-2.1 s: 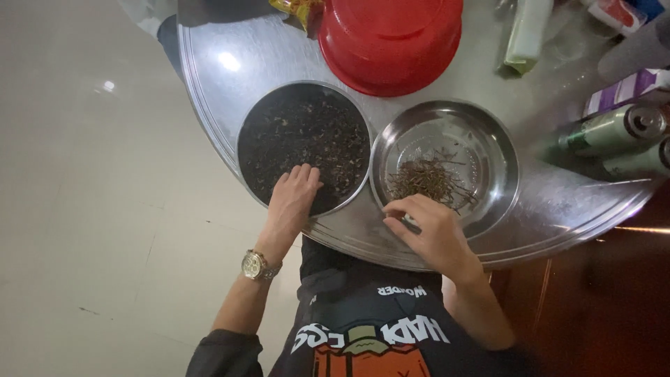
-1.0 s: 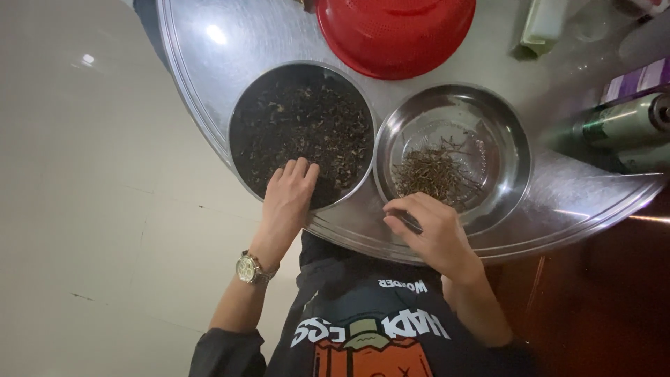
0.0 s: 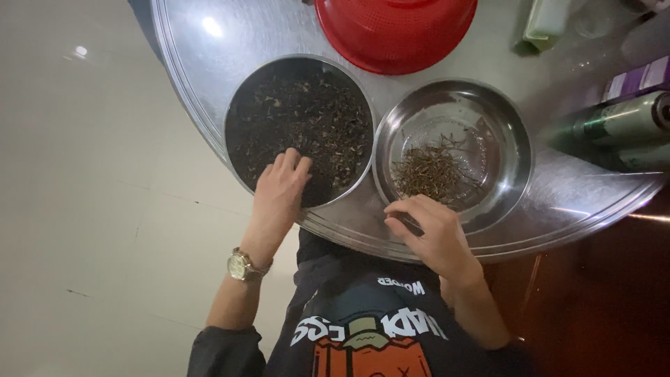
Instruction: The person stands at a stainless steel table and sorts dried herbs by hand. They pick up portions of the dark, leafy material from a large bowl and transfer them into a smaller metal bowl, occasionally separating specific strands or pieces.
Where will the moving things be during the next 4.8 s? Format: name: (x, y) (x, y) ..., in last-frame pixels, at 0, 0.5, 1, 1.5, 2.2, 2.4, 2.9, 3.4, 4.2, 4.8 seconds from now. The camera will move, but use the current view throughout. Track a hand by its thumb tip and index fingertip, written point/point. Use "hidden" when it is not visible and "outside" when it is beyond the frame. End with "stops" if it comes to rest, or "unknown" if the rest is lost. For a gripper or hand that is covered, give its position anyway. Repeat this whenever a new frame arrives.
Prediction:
dried herb sprig: hidden hidden hidden hidden (295, 150) (296, 151) (298, 148) (361, 166) (464, 194) (438, 188)
left hand: (307, 179)/(305, 168) (283, 158)/(271, 148) (284, 162)/(280, 157) (285, 161)/(284, 155) (288, 151)/(290, 153) (287, 152)/(292, 149) (285, 153)/(292, 149) (320, 162)/(331, 155) (437, 199)/(457, 194) (296, 132)/(279, 92)
right hand: (384, 216)/(385, 213) (384, 216)/(382, 212) (382, 217)/(382, 214) (382, 218)/(382, 214) (383, 217)/(383, 213) (382, 217)/(383, 214) (385, 217)/(385, 212) (398, 211)/(395, 206) (454, 198)/(453, 196) (438, 191)/(443, 190)

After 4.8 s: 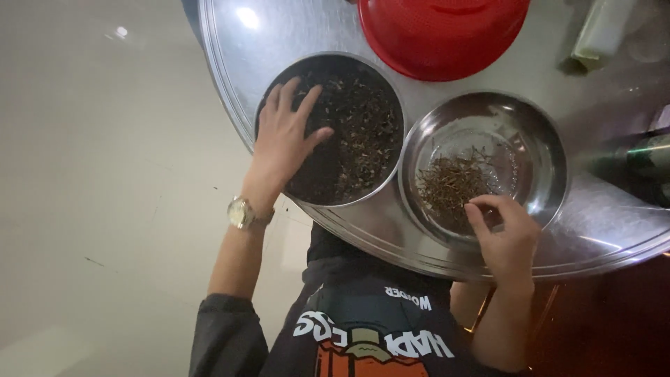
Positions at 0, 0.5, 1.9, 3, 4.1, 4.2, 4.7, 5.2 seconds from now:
left hand: (329, 130)/(318, 88) (338, 109)/(332, 69) (335, 144)/(332, 139) (326, 190)/(321, 174) (322, 181)/(316, 173) (322, 179)/(317, 171) (324, 178)/(318, 169) (325, 177)/(321, 168)
right hand: (467, 204)/(472, 204) (465, 206)/(468, 207) (462, 211)/(464, 211) (454, 212)/(455, 211) (359, 174)/(358, 135) (353, 174)/(346, 134) (353, 159)/(341, 140) (349, 164)/(347, 139)

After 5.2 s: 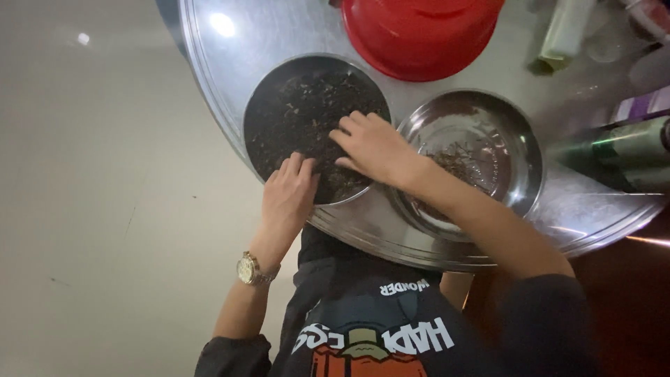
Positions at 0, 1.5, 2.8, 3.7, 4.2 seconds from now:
dried herb sprig: hidden hidden (309, 144) (350, 155) (452, 165)
left hand: (316, 176)/(312, 167) (284, 144)/(288, 137) (306, 142)/(296, 143) (342, 162)/(343, 155) (313, 148)/(306, 150)
right hand: (339, 163)/(336, 138) (319, 142)/(314, 133) (357, 98)/(354, 84) (355, 155)/(353, 154) (458, 171)/(456, 165)

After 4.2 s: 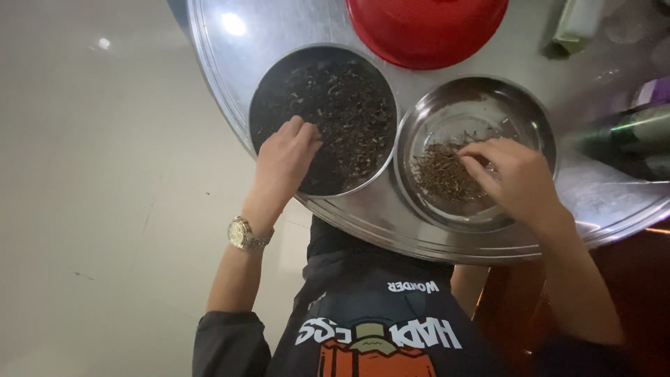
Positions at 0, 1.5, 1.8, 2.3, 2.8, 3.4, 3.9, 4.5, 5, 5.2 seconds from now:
dried herb sprig: hidden hidden (321, 147) (330, 145) (451, 169) hidden hidden hidden hidden hidden
dried herb sprig: hidden hidden hidden hidden hidden hidden (415, 172) (465, 182) hidden hidden
dried herb sprig: hidden hidden hidden hidden hidden hidden hidden (356, 158) (416, 189) (460, 184)
left hand: (317, 141)/(310, 143) (308, 154)/(305, 154) (321, 151)/(318, 147) (329, 153)/(327, 150) (281, 129)/(278, 129) (288, 132)/(283, 135) (405, 177)/(408, 178) (351, 157)/(354, 155) (408, 194)/(411, 187) (339, 154)/(342, 149)
right hand: (464, 161)/(461, 155) (341, 154)/(339, 135) (324, 151)/(326, 140) (333, 149)/(332, 145) (456, 175)/(456, 168) (461, 194)/(463, 189) (413, 175)/(409, 176) (470, 174)/(471, 180) (420, 187)/(420, 189) (461, 181)/(464, 185)

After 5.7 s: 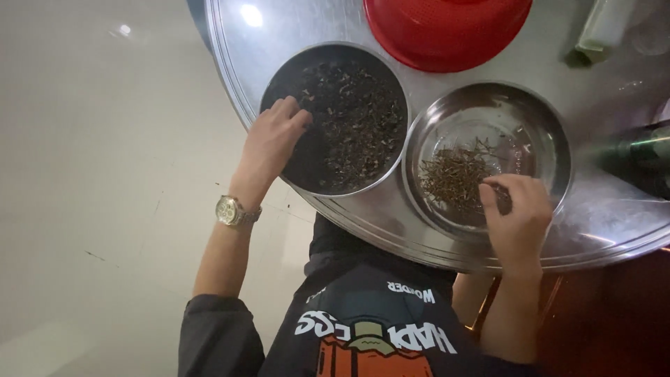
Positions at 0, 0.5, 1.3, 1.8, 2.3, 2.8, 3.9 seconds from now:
dried herb sprig: hidden hidden hidden hidden (460, 195) (475, 195) hidden
left hand: (294, 127)/(303, 123) (307, 126)/(312, 121) (311, 136)/(313, 136) (403, 184)/(414, 178) (440, 194)/(450, 199) (364, 173)/(360, 162) (358, 142)/(348, 82)
right hand: (481, 185)/(488, 183) (471, 184)/(476, 185) (458, 188)/(463, 187) (431, 187)/(432, 185) (447, 197)/(446, 196) (478, 194)/(482, 199) (471, 203)/(476, 202)

